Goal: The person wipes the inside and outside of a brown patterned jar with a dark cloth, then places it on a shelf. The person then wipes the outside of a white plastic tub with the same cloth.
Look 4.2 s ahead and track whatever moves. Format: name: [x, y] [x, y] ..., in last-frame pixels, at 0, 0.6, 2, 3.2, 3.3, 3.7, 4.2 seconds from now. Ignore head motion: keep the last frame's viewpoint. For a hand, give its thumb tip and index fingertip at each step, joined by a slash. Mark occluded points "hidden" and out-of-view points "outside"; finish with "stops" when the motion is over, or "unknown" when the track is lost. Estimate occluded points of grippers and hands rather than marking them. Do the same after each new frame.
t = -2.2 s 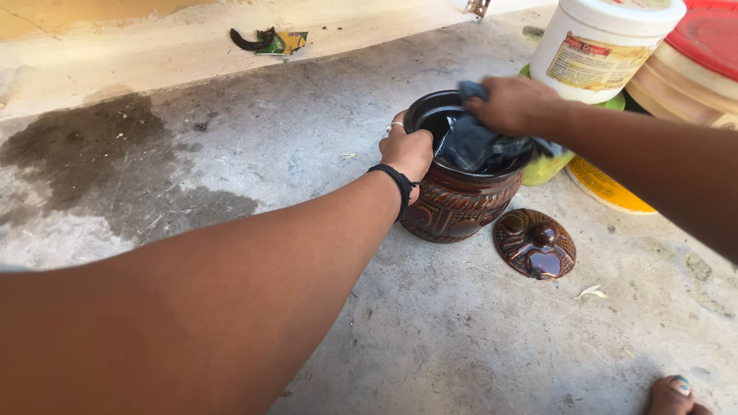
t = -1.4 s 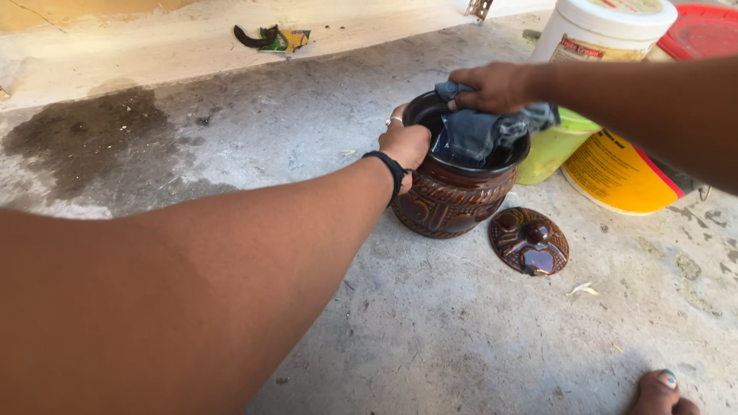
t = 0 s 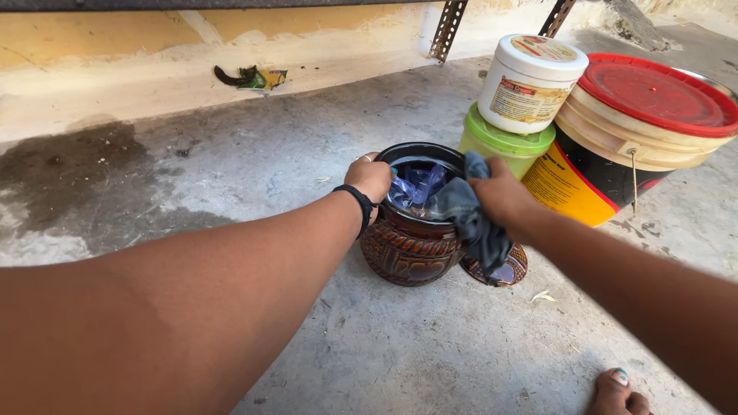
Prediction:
dark blue-grey cloth: [473, 213] [411, 237] [471, 275] [408, 192] [418, 192] [449, 203] [468, 118]
left hand: [388, 174]/[391, 158] [394, 156]/[408, 171] [390, 180]/[386, 155] [359, 141]/[391, 169] [379, 143]/[404, 165] [390, 166]/[392, 167] [358, 150]/[382, 165]
right hand: [464, 178]/[476, 164] [376, 184]/[393, 160] [449, 218]/[437, 205] [400, 181]/[377, 143] [416, 171]/[405, 141] [459, 192]/[465, 211] [490, 88]/[496, 101]

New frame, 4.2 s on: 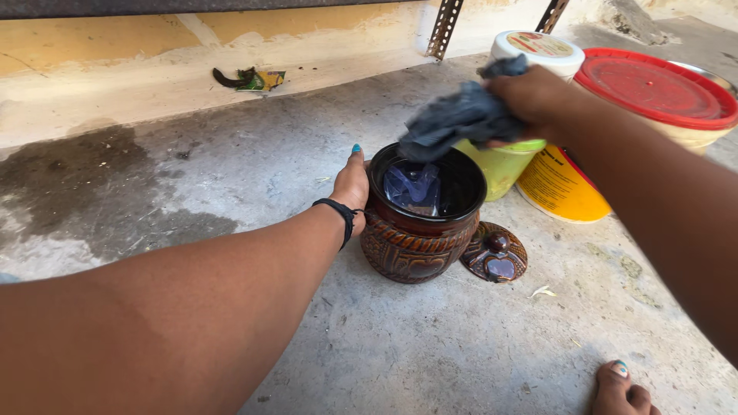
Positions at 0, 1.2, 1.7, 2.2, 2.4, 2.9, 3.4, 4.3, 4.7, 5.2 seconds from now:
brown ceramic lid with knob: [495, 252] [495, 252] [495, 252] [495, 252] [488, 256] [488, 257] [524, 152] [413, 193] [442, 185] [442, 185]
dark blue-grey cloth: [464, 115] [454, 170] [511, 205] [523, 261] [504, 269] [506, 271] [553, 167] [451, 195] [516, 161] [528, 181]
left hand: [355, 149]/[379, 164] [380, 157]/[386, 171] [393, 171]/[366, 166] [467, 197]/[458, 197] [467, 205]/[459, 205] [468, 210]/[459, 214] [412, 115]/[420, 115] [387, 110]/[385, 105] [452, 157]/[447, 124] [471, 219]/[468, 176]
right hand: [484, 85]/[491, 98] [449, 161]/[461, 165] [525, 194]/[511, 201] [504, 241]/[517, 212] [483, 256]/[491, 222] [485, 258]/[497, 232] [525, 137]/[556, 134] [418, 186]/[426, 141] [509, 118]/[503, 122] [544, 145]/[529, 155]

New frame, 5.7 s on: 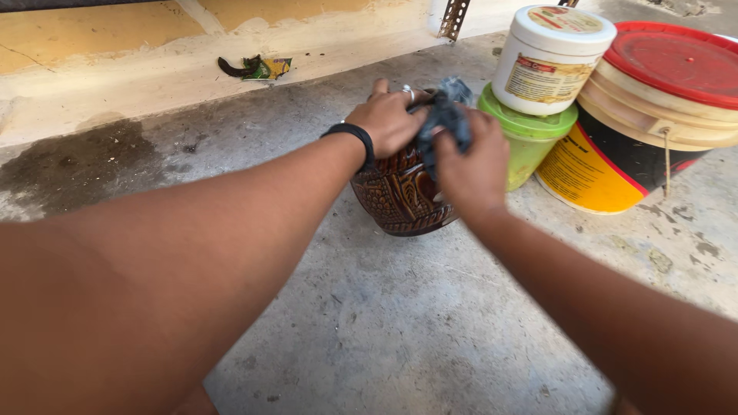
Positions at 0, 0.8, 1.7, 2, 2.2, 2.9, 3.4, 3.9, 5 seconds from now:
brown patterned ceramic jar: [406, 175] [418, 172] [406, 161] [402, 159] hidden hidden hidden [386, 149] [437, 202]
dark blue-grey cloth: [445, 121] [464, 106] [458, 116] [447, 106] [408, 162] [432, 103] [415, 121] [417, 126] [511, 178]
left hand: [428, 110]/[423, 92] [438, 106]/[432, 95] [402, 96]/[401, 84] [401, 87]/[382, 87] unknown
right hand: [440, 132]/[456, 108] [464, 114]/[469, 101] [469, 106]/[468, 102] [450, 116]/[458, 99] [395, 199]/[417, 155] [434, 127]/[442, 99] [409, 142]/[417, 102] [403, 154]/[409, 115] [503, 137]/[482, 155]

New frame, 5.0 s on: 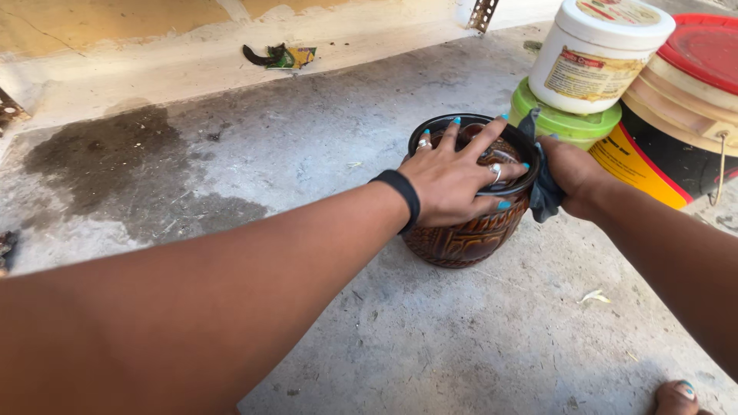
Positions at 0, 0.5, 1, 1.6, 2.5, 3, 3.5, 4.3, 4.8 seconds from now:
dark blue-grey cloth: [542, 179] [545, 176] [493, 114] [534, 166] [370, 179] [366, 173] [487, 111] [525, 199] [524, 146]
left hand: [499, 204]/[525, 169] [445, 126]/[420, 104] [424, 119]/[427, 115] [429, 120]/[421, 130] [399, 77]/[367, 61] [415, 90]/[377, 84] [421, 127]/[417, 127] [419, 125]/[420, 132] [409, 128]/[412, 127]
right hand: [535, 136]/[512, 153] [540, 151]/[521, 151] [497, 112]/[481, 121] [547, 139]/[526, 138] [391, 118]/[386, 122] [398, 122]/[397, 128] [495, 102]/[481, 122] [525, 195]/[534, 181] [520, 136]/[504, 131]

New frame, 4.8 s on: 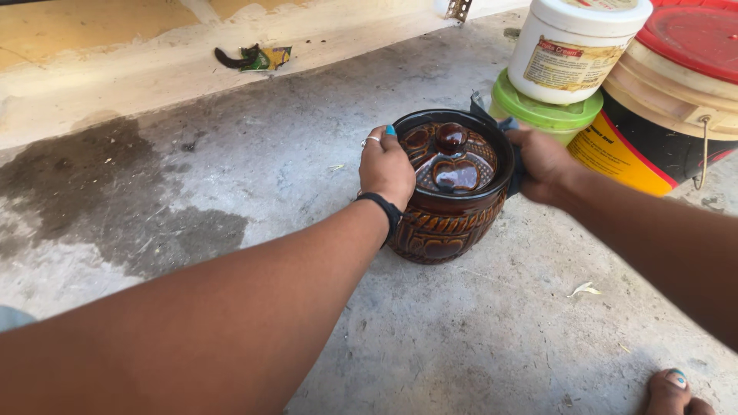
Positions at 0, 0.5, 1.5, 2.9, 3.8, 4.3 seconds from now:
brown patterned ceramic jar: [447, 193] [444, 196] [447, 198] [442, 200] [446, 197] [471, 186]
brown ceramic lid with knob: [450, 157] [450, 157] [450, 157] [450, 157] [446, 162] [487, 148]
dark blue-grey cloth: [507, 144] [495, 222] [457, 114] [440, 122] [508, 221] [521, 226]
left hand: [387, 132]/[391, 130] [387, 132]/[392, 130] [391, 136]/[398, 132] [398, 138]/[401, 132] [380, 163]/[401, 167] [423, 125]/[415, 128]
right hand: [502, 135]/[486, 130] [486, 218]/[517, 201] [476, 129]/[471, 127] [432, 117]/[449, 95] [513, 162]/[479, 186] [544, 147]/[480, 174]

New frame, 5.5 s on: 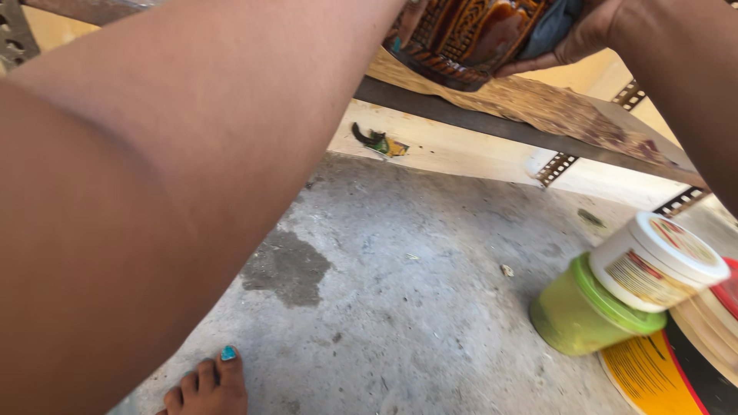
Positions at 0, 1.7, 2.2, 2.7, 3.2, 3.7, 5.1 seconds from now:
brown patterned ceramic jar: [473, 35] [332, 31] hidden hidden hidden hidden hidden
dark blue-grey cloth: [553, 25] [377, 36] [433, 83] [497, 137] [631, 288] [680, 335] outside
white plastic tub with label: [657, 263] [657, 263] [657, 263] [657, 263] [657, 263] [560, 233] [631, 260]
left hand: [231, 360]/[211, 363] [310, 49]/[272, 23] [312, 48]/[274, 26] unknown
right hand: outside/[493, 33] outside/[364, 7] unknown

